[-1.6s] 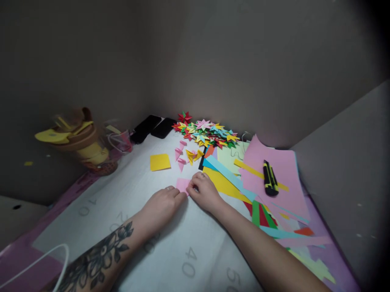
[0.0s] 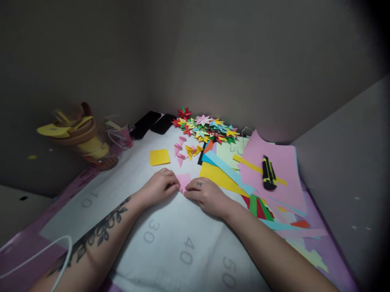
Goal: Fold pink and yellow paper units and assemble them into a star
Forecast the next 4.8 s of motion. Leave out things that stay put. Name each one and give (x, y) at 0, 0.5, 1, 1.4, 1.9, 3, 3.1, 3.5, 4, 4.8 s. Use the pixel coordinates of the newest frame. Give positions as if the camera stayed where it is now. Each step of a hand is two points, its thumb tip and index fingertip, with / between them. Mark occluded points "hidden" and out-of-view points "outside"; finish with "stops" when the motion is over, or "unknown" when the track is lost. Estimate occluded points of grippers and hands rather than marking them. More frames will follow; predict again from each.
left hand: (179, 185)/(180, 189) (179, 183)/(179, 186) (177, 182)/(177, 182) (174, 180)/(175, 180) (173, 172)/(177, 170) (177, 184)/(179, 184) (178, 187)/(185, 189) (178, 190)/(188, 192) (182, 199)/(191, 198) (184, 199)/(191, 196)
right hand: (190, 195)/(183, 197) (192, 194)/(181, 195) (189, 194)/(178, 192) (195, 188)/(185, 189) (197, 185)/(189, 186) (190, 187)/(186, 191) (193, 188)/(188, 193) (192, 190)/(188, 192) (195, 188)/(194, 192) (193, 182)/(194, 186)

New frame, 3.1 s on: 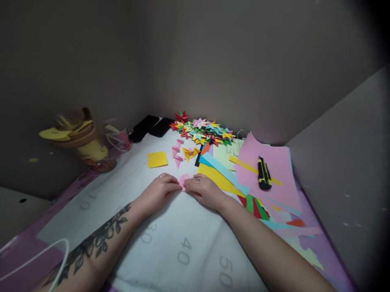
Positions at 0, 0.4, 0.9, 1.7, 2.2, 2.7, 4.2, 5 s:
left hand: (176, 188)/(183, 190) (176, 192)/(185, 193) (179, 200)/(188, 199) (182, 201)/(188, 197) (181, 204)/(186, 200) (181, 206)/(187, 200) (181, 185)/(181, 187) (181, 183)/(180, 185)
right hand: (190, 190)/(185, 194) (189, 191)/(186, 194) (192, 190)/(191, 194) (191, 184)/(192, 188) (190, 183)/(191, 187) (201, 176)/(197, 172) (192, 195)/(182, 197) (190, 195)/(183, 201)

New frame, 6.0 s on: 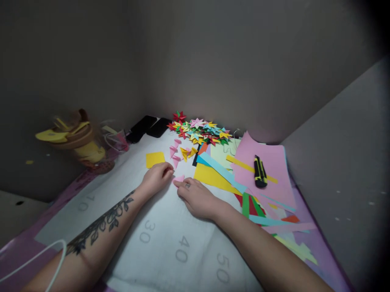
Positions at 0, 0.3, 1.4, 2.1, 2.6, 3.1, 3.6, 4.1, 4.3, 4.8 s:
left hand: (173, 173)/(173, 172) (174, 177)/(174, 174) (181, 176)/(177, 166) (174, 179)/(177, 184) (179, 178)/(177, 178) (180, 179)/(177, 177) (182, 179)/(180, 178) (179, 179)/(182, 175) (179, 178)/(181, 180) (177, 176)/(179, 179)
right hand: (185, 196)/(177, 196) (192, 188)/(184, 188) (183, 177)/(185, 175) (187, 182)/(184, 182) (186, 179)/(185, 181) (185, 180)/(184, 181) (186, 180)/(185, 180) (188, 180)/(186, 182) (188, 179)/(188, 181) (190, 177)/(192, 176)

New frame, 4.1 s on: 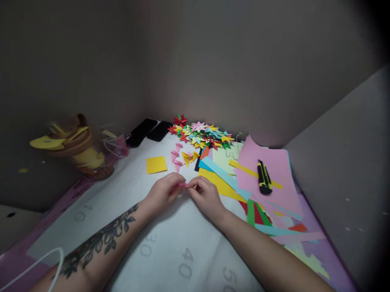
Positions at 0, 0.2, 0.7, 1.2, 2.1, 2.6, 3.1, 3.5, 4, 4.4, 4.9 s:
small pink origami paper: (184, 186) (186, 185) (186, 182) (186, 186) (179, 181) (176, 183) (193, 175) (192, 174) (193, 178) stops
right hand: (190, 187)/(189, 190) (191, 186)/(190, 189) (192, 184)/(194, 183) (190, 186)/(191, 190) (189, 185)/(188, 188) (187, 188)/(188, 192) (186, 182)/(190, 186) (192, 178)/(196, 182) (191, 182)/(194, 182) stops

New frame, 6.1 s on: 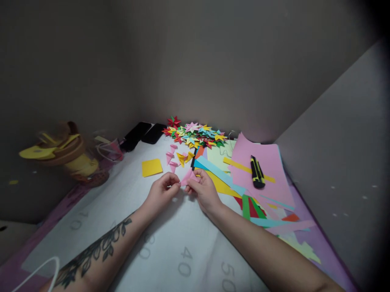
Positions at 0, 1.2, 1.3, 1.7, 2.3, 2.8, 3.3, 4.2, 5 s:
small pink origami paper: (188, 178) (191, 177) (192, 177) (190, 177) (191, 180) (194, 177) (191, 184) (183, 178) (181, 187)
left hand: (180, 185)/(180, 185) (180, 186)/(185, 185) (182, 186)/(185, 183) (182, 186)/(184, 184) (183, 184)/(178, 184) (183, 188)/(180, 184) (184, 187)/(181, 192) (182, 184)/(177, 176) (176, 184)/(181, 182)
right hand: (187, 180)/(192, 175) (186, 183)/(192, 172) (187, 183)/(193, 172) (186, 184)/(192, 172) (185, 183)/(191, 172) (190, 178)/(198, 171) (198, 169)/(206, 164) (188, 178)/(185, 177) (189, 186)/(182, 186)

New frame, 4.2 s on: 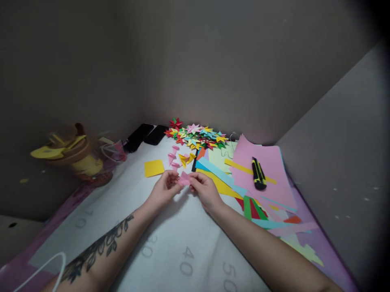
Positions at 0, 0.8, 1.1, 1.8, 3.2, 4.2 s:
small pink origami paper: (185, 179) (182, 188) (183, 185) (186, 179) (183, 190) (180, 182)
left hand: (184, 186)/(179, 177) (178, 185)/(183, 183) (176, 190)/(183, 184) (180, 186)/(181, 187) (183, 186)/(181, 192) (179, 180)/(176, 185)
right hand: (190, 179)/(187, 178) (190, 188)/(184, 187) (190, 187)/(186, 185) (188, 185)/(187, 185) (190, 182)/(195, 179) (186, 185)/(188, 191)

